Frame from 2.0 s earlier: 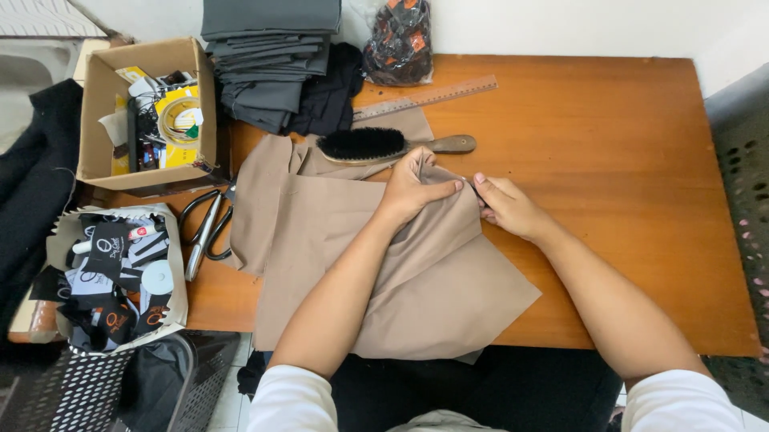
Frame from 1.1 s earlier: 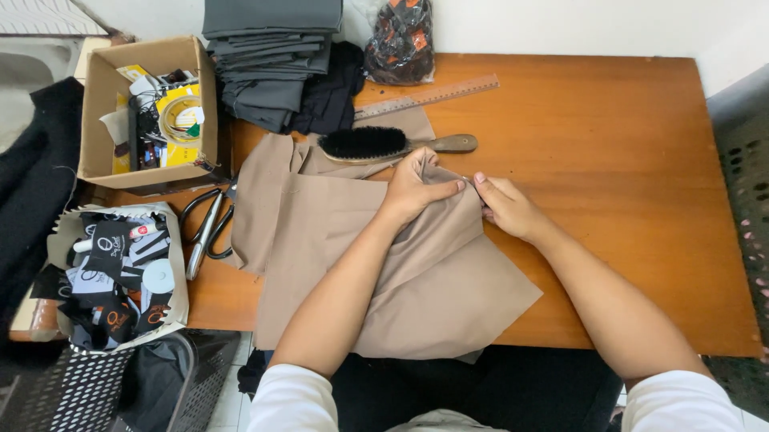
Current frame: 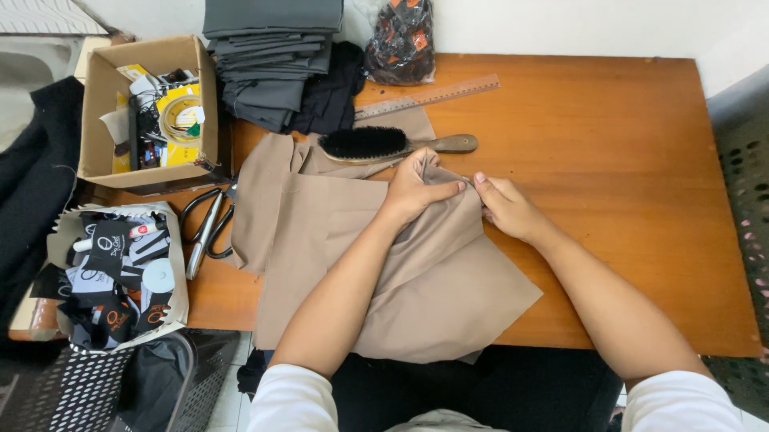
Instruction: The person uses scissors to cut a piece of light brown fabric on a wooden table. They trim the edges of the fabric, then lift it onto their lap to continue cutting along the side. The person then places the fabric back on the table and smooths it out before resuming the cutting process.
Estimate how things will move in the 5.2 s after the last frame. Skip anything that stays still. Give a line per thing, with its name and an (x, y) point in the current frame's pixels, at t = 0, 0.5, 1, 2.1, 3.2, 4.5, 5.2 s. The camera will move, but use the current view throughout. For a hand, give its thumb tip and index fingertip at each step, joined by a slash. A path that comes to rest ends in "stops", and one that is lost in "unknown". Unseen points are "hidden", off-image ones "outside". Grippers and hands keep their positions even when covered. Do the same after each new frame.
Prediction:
light brown fabric piece: (442, 265) (443, 265) (436, 261) (507, 210) (506, 259) outside (384, 371)
small black thread snips: (478, 192) (478, 188) (494, 189) (612, 190) (593, 397) outside outside
left hand: (455, 184)/(430, 166) (456, 184)/(431, 166) (440, 152)/(432, 145) (409, 165)/(409, 165) (421, 396)/(427, 384) outside (460, 323)/(438, 322)
right hand: (474, 173)/(476, 208) (482, 167)/(479, 202) (465, 204)/(476, 205) (600, 193)/(617, 166) (570, 372)/(584, 402) outside (499, 418)/outside

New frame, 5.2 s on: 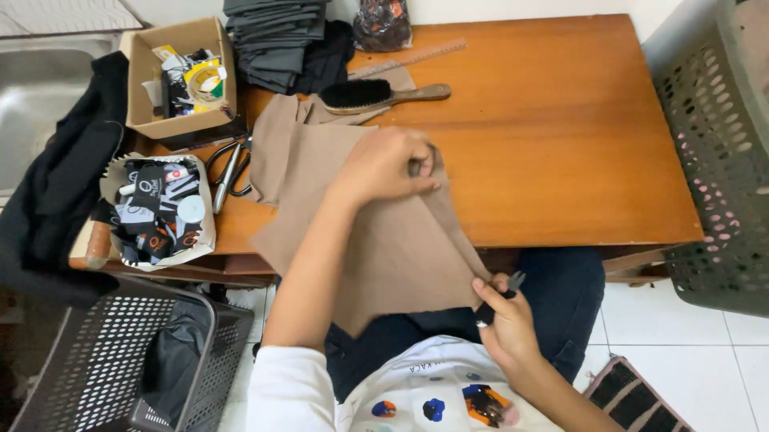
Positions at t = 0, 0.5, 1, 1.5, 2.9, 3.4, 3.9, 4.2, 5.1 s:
light brown fabric piece: (379, 240) (423, 222) (411, 214) (419, 207) (418, 210) stops
small black thread snips: (505, 293) (518, 284) (549, 300) (526, 321) (519, 316) stops
left hand: (432, 183)/(415, 179) (498, 185)/(480, 180) (501, 292)/(490, 281) (513, 275)/(508, 279) (514, 290)/(505, 282) (513, 292)/(501, 279) (510, 297)/(499, 287) stops
right hand: (477, 284)/(503, 294) (498, 265)/(515, 289) (518, 286)/(533, 309) (535, 307)/(510, 318) (526, 300)/(509, 323) stops

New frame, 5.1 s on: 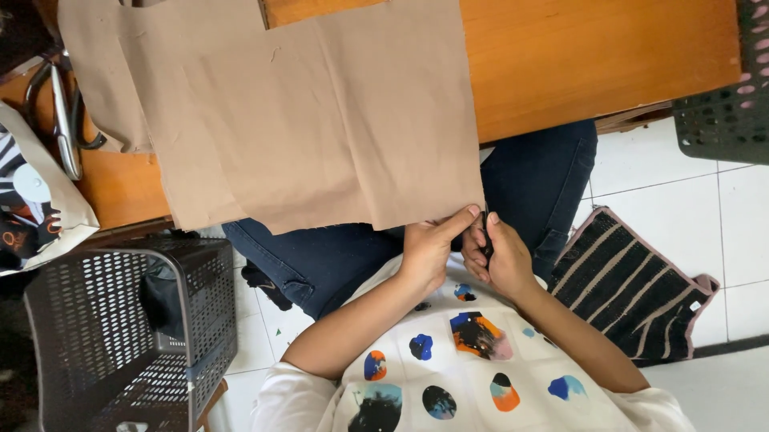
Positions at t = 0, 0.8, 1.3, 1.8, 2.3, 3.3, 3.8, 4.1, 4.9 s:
left hand: (477, 212)/(464, 197) (478, 212)/(466, 205) (482, 197)/(462, 187) (487, 206)/(468, 204) (484, 206)/(467, 204) (487, 208)/(471, 208) (488, 209)/(473, 211) (486, 209)/(471, 211) (493, 211)/(482, 216)

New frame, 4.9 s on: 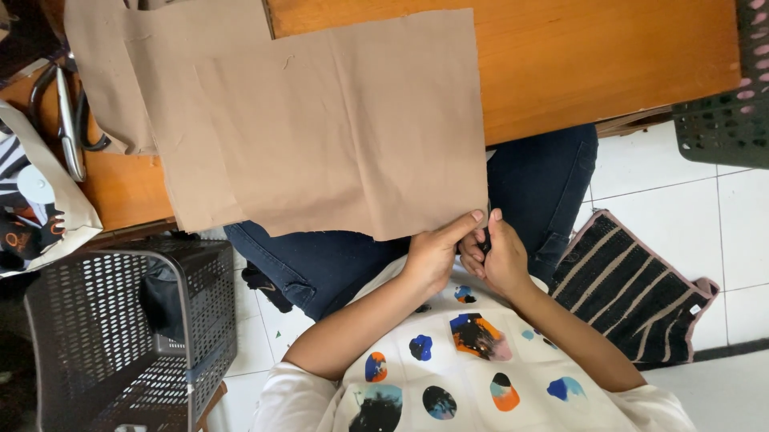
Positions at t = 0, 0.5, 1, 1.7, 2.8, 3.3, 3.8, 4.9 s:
left hand: (496, 215)/(485, 219) (488, 214)/(485, 233) (491, 213)/(486, 220) (493, 213)/(486, 224) (487, 207)/(468, 203) (481, 210)/(460, 197) (479, 210)/(461, 198) (483, 205)/(463, 200)

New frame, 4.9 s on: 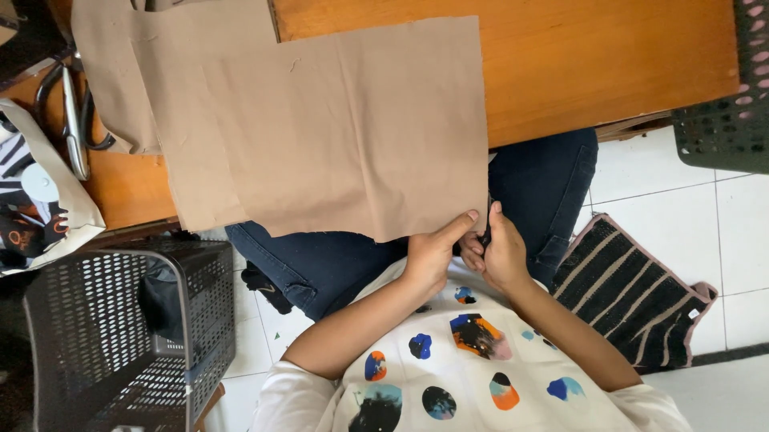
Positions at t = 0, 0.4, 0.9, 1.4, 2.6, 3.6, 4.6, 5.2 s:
right hand: (499, 206)/(480, 236) (499, 205)/(476, 241) (499, 204)/(475, 239) (499, 203)/(468, 226) (497, 203)/(468, 226) (493, 203)/(470, 228) (494, 200)/(467, 224) (492, 199)/(464, 223)

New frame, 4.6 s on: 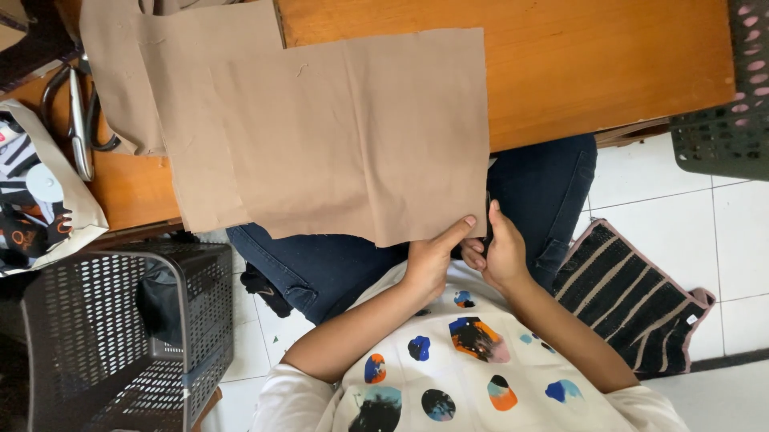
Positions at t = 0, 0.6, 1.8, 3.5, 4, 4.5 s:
small black thread snips: (489, 220) (484, 228) (488, 213) (500, 207) (499, 207) (544, 242)
right hand: (495, 204)/(468, 227) (493, 202)/(465, 225) (499, 200)/(467, 221) (485, 201)/(485, 206) (483, 203)/(481, 207) (535, 230)/(532, 229)

